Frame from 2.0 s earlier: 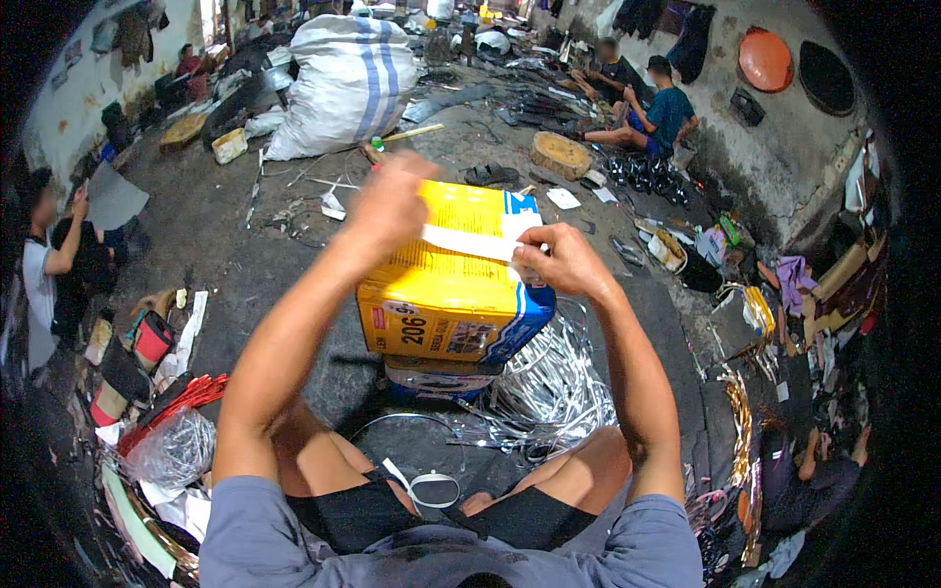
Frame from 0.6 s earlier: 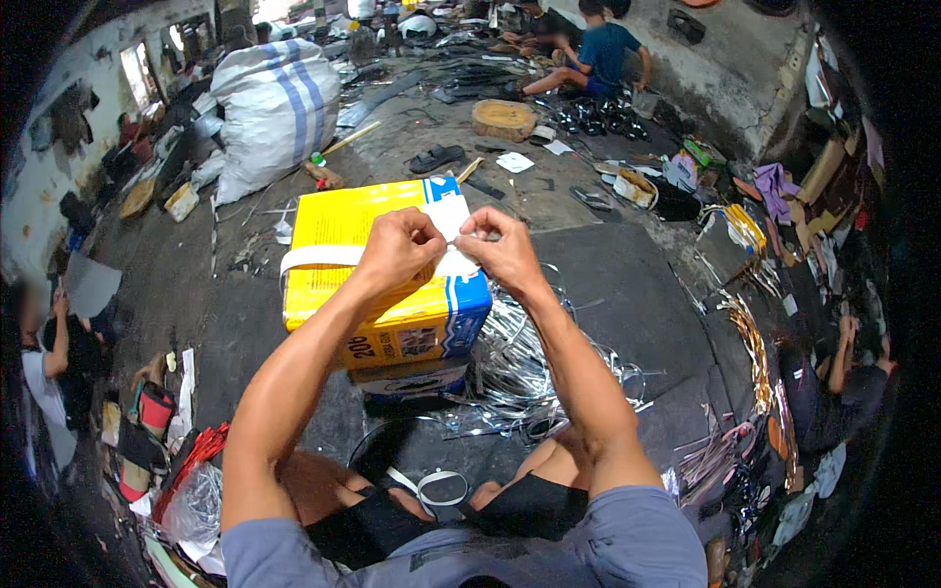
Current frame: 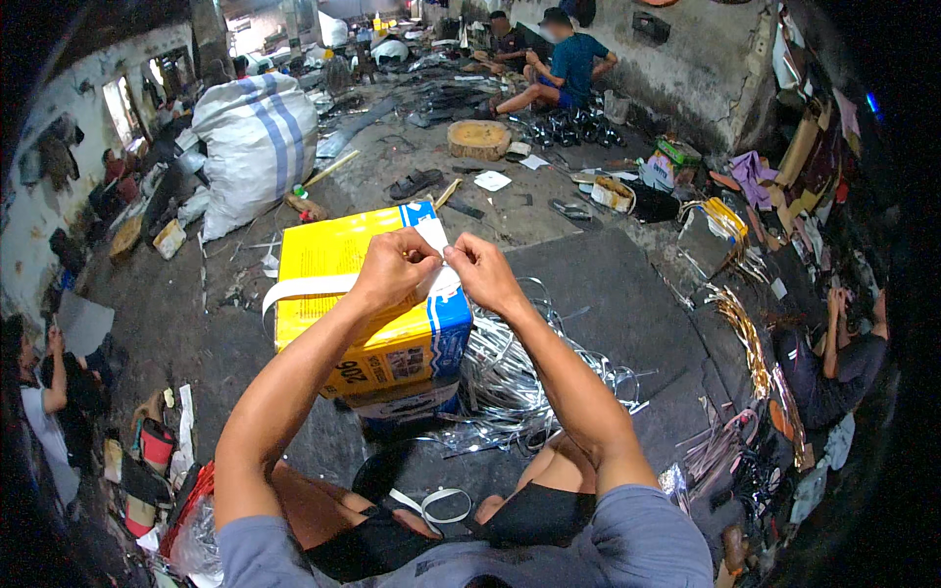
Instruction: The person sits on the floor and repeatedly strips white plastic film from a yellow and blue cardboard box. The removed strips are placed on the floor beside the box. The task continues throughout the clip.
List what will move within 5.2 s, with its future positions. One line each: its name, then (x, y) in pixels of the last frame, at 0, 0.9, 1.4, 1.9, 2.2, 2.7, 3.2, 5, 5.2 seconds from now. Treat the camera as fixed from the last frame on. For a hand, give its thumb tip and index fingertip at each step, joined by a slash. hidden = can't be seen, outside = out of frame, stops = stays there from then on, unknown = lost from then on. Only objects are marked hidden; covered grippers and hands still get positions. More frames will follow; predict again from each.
white plastic strip: (321, 285) (326, 291) (477, 317) (486, 347) (508, 375) hidden hidden hidden hidden
white plastic strip: (438, 506) (438, 506) (438, 506) (438, 506) (438, 506) (438, 506) (457, 505) (298, 297) (297, 290)
left hand: (435, 261)/(430, 258) (442, 259)/(439, 257) (445, 264)/(443, 263) (441, 280)/(451, 269) (448, 279)/(454, 267) (480, 392)/(481, 375) (448, 502)/(449, 489) (432, 270)/(426, 252) (433, 263)/(430, 260)
right hand: (444, 249)/(457, 263) (462, 274)/(465, 282) (486, 365)/(499, 373) (499, 377)/(508, 380) (523, 380)/(533, 381) (531, 356)/(530, 361) (497, 405)/(494, 409) (439, 266)/(442, 250) (447, 265)/(448, 254)

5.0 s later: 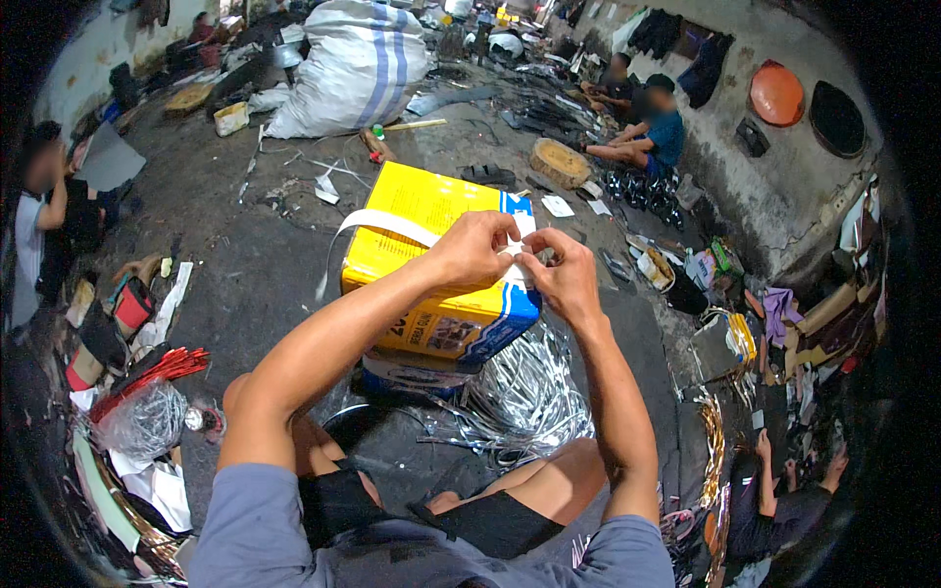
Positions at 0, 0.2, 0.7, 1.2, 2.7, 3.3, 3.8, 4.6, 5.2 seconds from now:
white plastic strip: (385, 222) (391, 215) (389, 211) (402, 212) (397, 225) (506, 316) (488, 338) hidden hidden
left hand: (512, 257)/(512, 239) (516, 252)/(512, 248) (512, 259)/(509, 248) (507, 248)/(503, 247) (523, 251)/(520, 247) (520, 256)/(522, 255) (519, 265)/(531, 264) (532, 283)/(539, 252) (403, 274)/(434, 247)
right hand: (521, 257)/(529, 244) (529, 259)/(533, 250) (532, 260)/(533, 252) (526, 256)/(531, 259) (495, 305)/(493, 311) (482, 362)/(492, 377) (499, 383)/(508, 386) (522, 407)/(529, 410) (591, 373)/(583, 375)

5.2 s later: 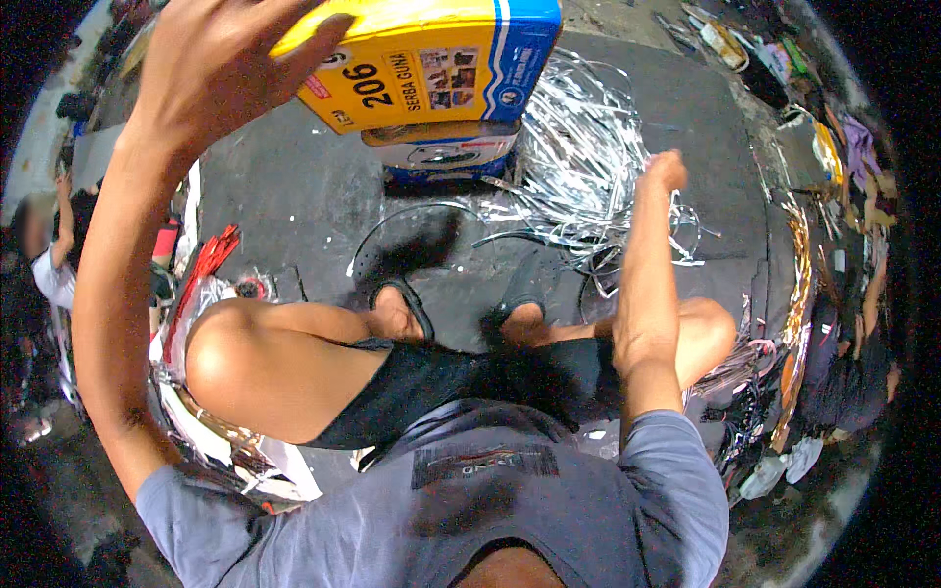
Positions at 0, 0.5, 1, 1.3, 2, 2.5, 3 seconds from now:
yellow and blue glue tin: (423, 56) (423, 56) (413, 21) (271, 19) (136, 130) stops
blue and white glue tin: (445, 154) (438, 154) (412, 146) (327, 120) (209, 149) stops
left hand: (324, 23)/outside (312, 119)/(326, 119) (378, 126)/(376, 104) (273, 131)/(290, 116) (167, 207)/(168, 192) (170, 211)/(182, 194) (358, 334)/(317, 316)
right hand: (669, 150)/(660, 152) (550, 88)/(526, 90) (558, 86)/(532, 85) (440, 29)/(418, 39) (200, 74)/(202, 91) (278, 110)/(281, 119) (304, 275)/(306, 269)

